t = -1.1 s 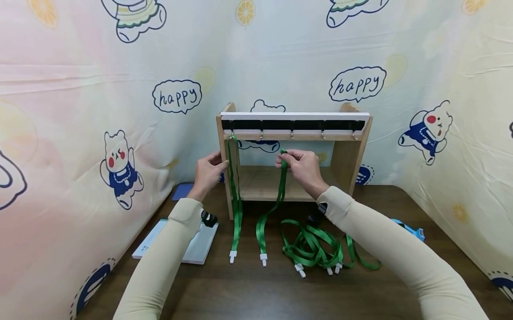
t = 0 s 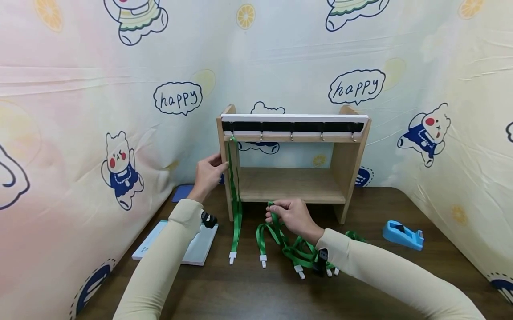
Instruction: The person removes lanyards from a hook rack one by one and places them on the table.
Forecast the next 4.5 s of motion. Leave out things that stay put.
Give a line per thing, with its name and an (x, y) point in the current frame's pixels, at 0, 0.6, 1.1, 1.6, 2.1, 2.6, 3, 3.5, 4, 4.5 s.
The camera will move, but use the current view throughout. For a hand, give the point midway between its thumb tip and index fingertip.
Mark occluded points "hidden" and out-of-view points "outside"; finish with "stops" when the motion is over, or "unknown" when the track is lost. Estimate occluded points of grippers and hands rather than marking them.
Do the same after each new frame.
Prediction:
green lanyard with white clip: (273, 231) (273, 239) (275, 241) (273, 241) (264, 246) stops
right hand: (261, 209) (255, 216) (257, 220) (257, 223) (254, 223) (254, 206) (256, 179) (251, 158) (236, 146) (223, 143)

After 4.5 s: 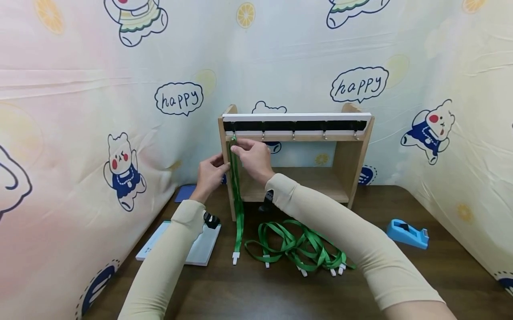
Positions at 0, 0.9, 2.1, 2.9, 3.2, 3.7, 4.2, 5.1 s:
green lanyard with white clip: (238, 201) (238, 203) (242, 216) (235, 243) stops
right hand: (224, 144) (221, 142) (228, 181) (223, 222) (226, 224) (227, 225) (233, 213) (273, 179)

